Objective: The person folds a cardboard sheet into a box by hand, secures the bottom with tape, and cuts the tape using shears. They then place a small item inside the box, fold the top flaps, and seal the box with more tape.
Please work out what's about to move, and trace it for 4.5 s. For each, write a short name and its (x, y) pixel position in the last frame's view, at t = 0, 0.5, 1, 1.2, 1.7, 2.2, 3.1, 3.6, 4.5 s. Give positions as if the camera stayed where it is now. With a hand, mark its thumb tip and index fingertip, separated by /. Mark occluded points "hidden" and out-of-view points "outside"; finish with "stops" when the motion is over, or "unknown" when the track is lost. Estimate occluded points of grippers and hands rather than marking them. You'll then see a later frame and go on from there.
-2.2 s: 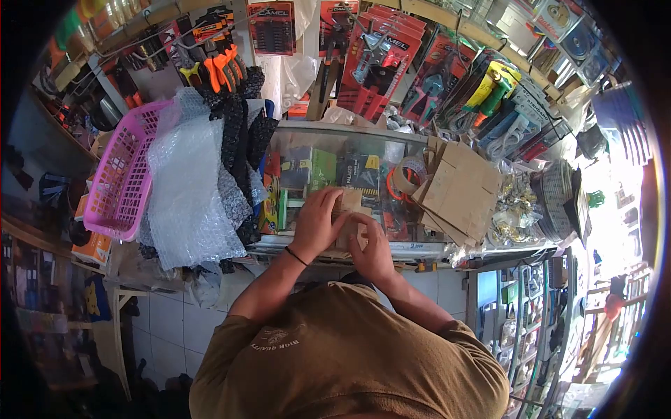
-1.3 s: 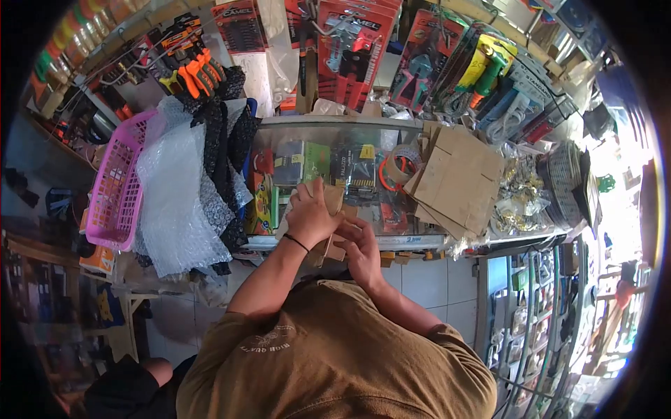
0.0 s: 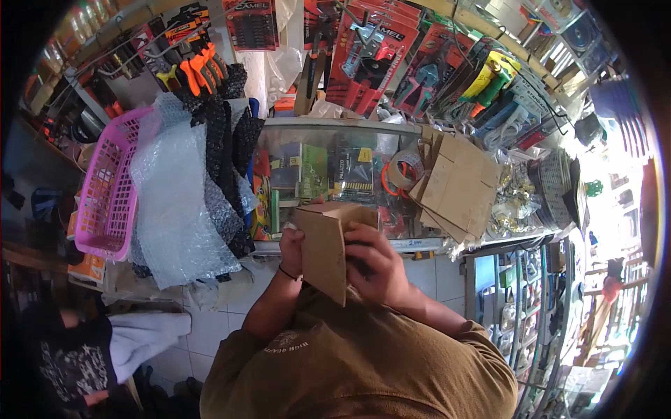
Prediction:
small brown cardboard box: (333, 243) (329, 239) (341, 239) (343, 235) (345, 224) (332, 212) (315, 199) stops
roll of clear packing tape: (406, 169) (406, 169) (406, 169) (406, 169) (406, 169) (406, 169) (406, 169) (407, 165) (364, 230)
left hand: (297, 231)/(320, 199) (312, 246)/(307, 202) (326, 247)/(319, 196) (336, 244)/(329, 193) (350, 232)/(333, 182) (342, 236)/(329, 183) (328, 235)/(340, 206) (298, 252)/(298, 244) (357, 265)/(364, 250)
right hand: (346, 271)/(345, 248) (375, 261)/(373, 243) (389, 254)/(398, 241) (390, 242)/(403, 230) (384, 221)/(394, 203) (364, 212)/(355, 196) (348, 236)/(349, 231) (387, 176)/(400, 163) (369, 268)/(370, 244)

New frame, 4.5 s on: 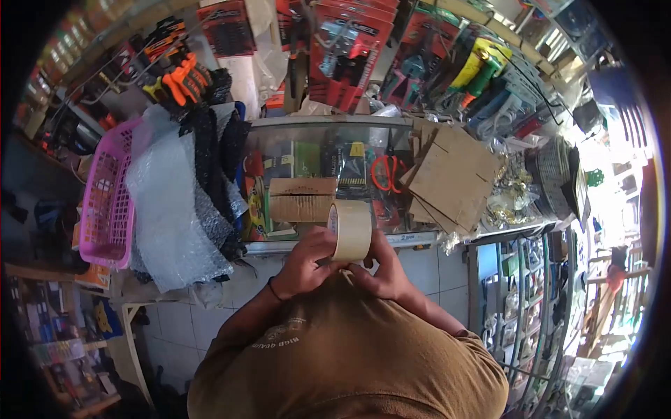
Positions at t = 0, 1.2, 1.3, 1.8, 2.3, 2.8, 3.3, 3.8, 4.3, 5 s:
roll of clear packing tape: (350, 229) (360, 238) (361, 241) (360, 252) (357, 262) (354, 239) (359, 240) (354, 241) (364, 237) (363, 235)
left hand: (342, 265)/(347, 251) (350, 240)/(346, 230) (358, 234)/(348, 212) (367, 257)/(378, 238) (355, 247)/(369, 246) (334, 228)/(332, 229) (346, 271)/(351, 256) (348, 266)/(350, 256) (348, 267)/(354, 258) (349, 263)/(355, 234)
right hand: (354, 268)/(355, 244) (369, 267)/(371, 253) (370, 265)/(373, 254) (371, 269)/(373, 258) (366, 275)/(369, 262) (367, 270)/(369, 258) (365, 267)/(365, 251) (359, 272)/(358, 260) (367, 268)/(372, 254) (369, 266)/(371, 254)

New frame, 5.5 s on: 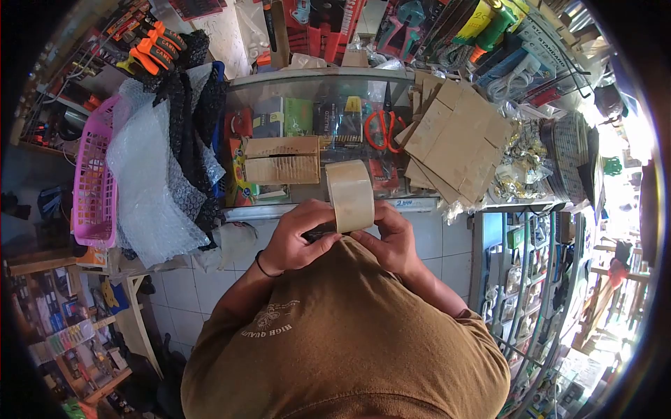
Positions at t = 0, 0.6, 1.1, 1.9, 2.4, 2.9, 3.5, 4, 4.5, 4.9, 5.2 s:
roll of clear packing tape: (350, 196) (354, 200) (354, 200) (348, 199) (349, 206) (351, 199) (353, 204) (351, 211) (348, 218) (346, 222) (344, 224)
left hand: (336, 236)/(341, 216) (330, 235)/(341, 226) (328, 236)/(341, 228) (338, 231)/(338, 210) (342, 231)/(341, 208) (343, 241)/(346, 223) (344, 245)/(344, 226) (347, 248)/(345, 229) (352, 252)/(348, 233) (356, 257)/(349, 239) (358, 261)/(356, 239)
right hand: (354, 235)/(357, 220) (358, 237)/(361, 221) (371, 228)/(365, 223) (361, 234)/(358, 222) (369, 220)/(357, 223) (367, 221)/(361, 220) (372, 226)/(360, 210) (378, 229)/(359, 210) (379, 216)/(360, 214) (385, 208)/(365, 217) (389, 208)/(360, 215)

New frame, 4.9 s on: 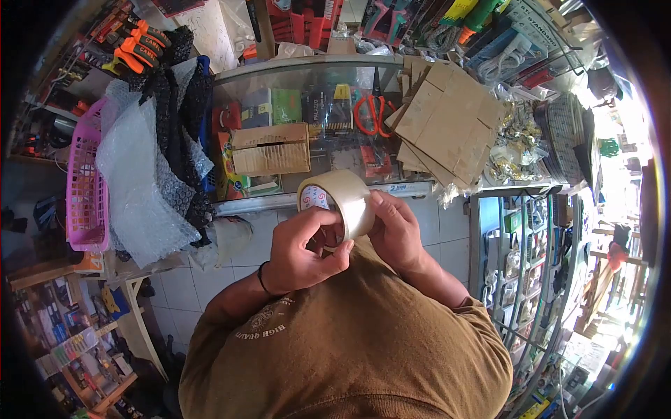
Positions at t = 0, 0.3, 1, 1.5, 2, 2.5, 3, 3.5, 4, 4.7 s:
roll of clear packing tape: (337, 207) (335, 209) (349, 204) (363, 200) (373, 195) (372, 205) (381, 200) (366, 204) (353, 234) (343, 260)
left hand: (349, 244)/(340, 224) (351, 248)/(348, 224) (338, 224)/(333, 201) (337, 229)/(359, 184) (346, 229)/(358, 196) (339, 206)/(346, 182) (346, 209)/(357, 188) (357, 211)/(366, 182) (357, 224)/(361, 211) (321, 259)/(330, 250)
right hand: (377, 191)/(356, 202) (381, 191)/(351, 200) (357, 231)/(351, 214) (350, 227)/(356, 206) (354, 224)/(359, 202) (348, 233)/(353, 213) (356, 228)/(362, 210) (361, 241)/(365, 217) (367, 261)/(361, 236) (357, 281)/(349, 264)

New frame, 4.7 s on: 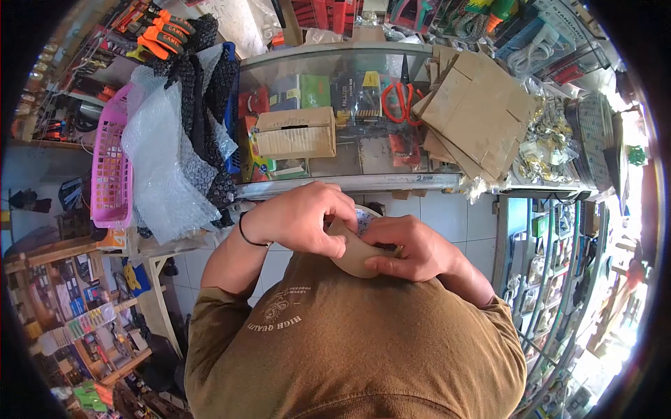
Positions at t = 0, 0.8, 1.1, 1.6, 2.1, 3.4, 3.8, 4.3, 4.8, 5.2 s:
roll of clear packing tape: (359, 246) (369, 234) (389, 230) (380, 233) (379, 231) (364, 208) (366, 201) (361, 196) stops
left hand: (336, 244)/(347, 235) (339, 238)/(357, 216) (349, 281)/(371, 228) (326, 271)/(364, 202) (313, 262)/(363, 196) (367, 255)/(367, 226) (379, 250)/(371, 227) (379, 243)/(371, 220) (378, 241)/(367, 218) (382, 246)/(373, 221)
right hand: (371, 269)/(364, 251) (391, 241)/(377, 232) (440, 208)/(410, 217) (446, 197)/(399, 199) (446, 193)/(395, 193) (445, 268)/(432, 261) (420, 289)/(424, 280) (412, 294)/(413, 283) (406, 290)/(409, 278) (412, 296)/(411, 278)

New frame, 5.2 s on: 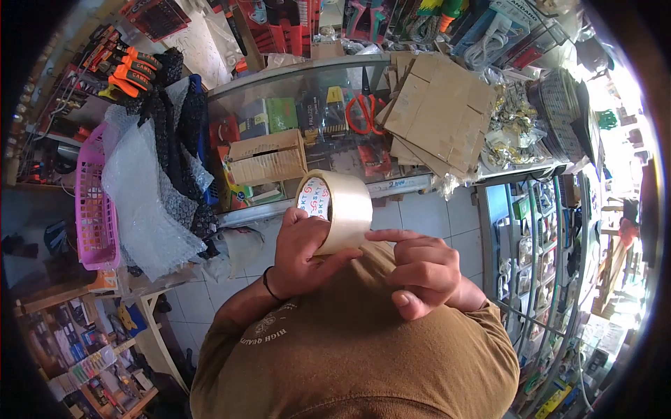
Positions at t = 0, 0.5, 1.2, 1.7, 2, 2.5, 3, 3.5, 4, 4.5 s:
roll of clear packing tape: (333, 212) (332, 212) (319, 256) (301, 269) (302, 266) (307, 264) (311, 266) (325, 262) (326, 261) (324, 269)
left hand: (361, 255)/(349, 233) (357, 253)/(344, 234) (320, 223)/(309, 241) (331, 242)/(318, 257) (334, 238)/(313, 252) (339, 236)/(323, 250) (349, 231)/(329, 248) (372, 226)/(347, 235) (371, 223)/(347, 237) (365, 230)/(339, 242)
right hand: (395, 296)/(392, 280) (379, 293)/(387, 280) (385, 296)/(386, 289) (331, 310)/(332, 299) (334, 316)/(333, 304) (338, 311)/(332, 295) (376, 272)/(373, 276) (369, 263)/(354, 262) (368, 279)/(344, 273) (356, 273)/(343, 275)

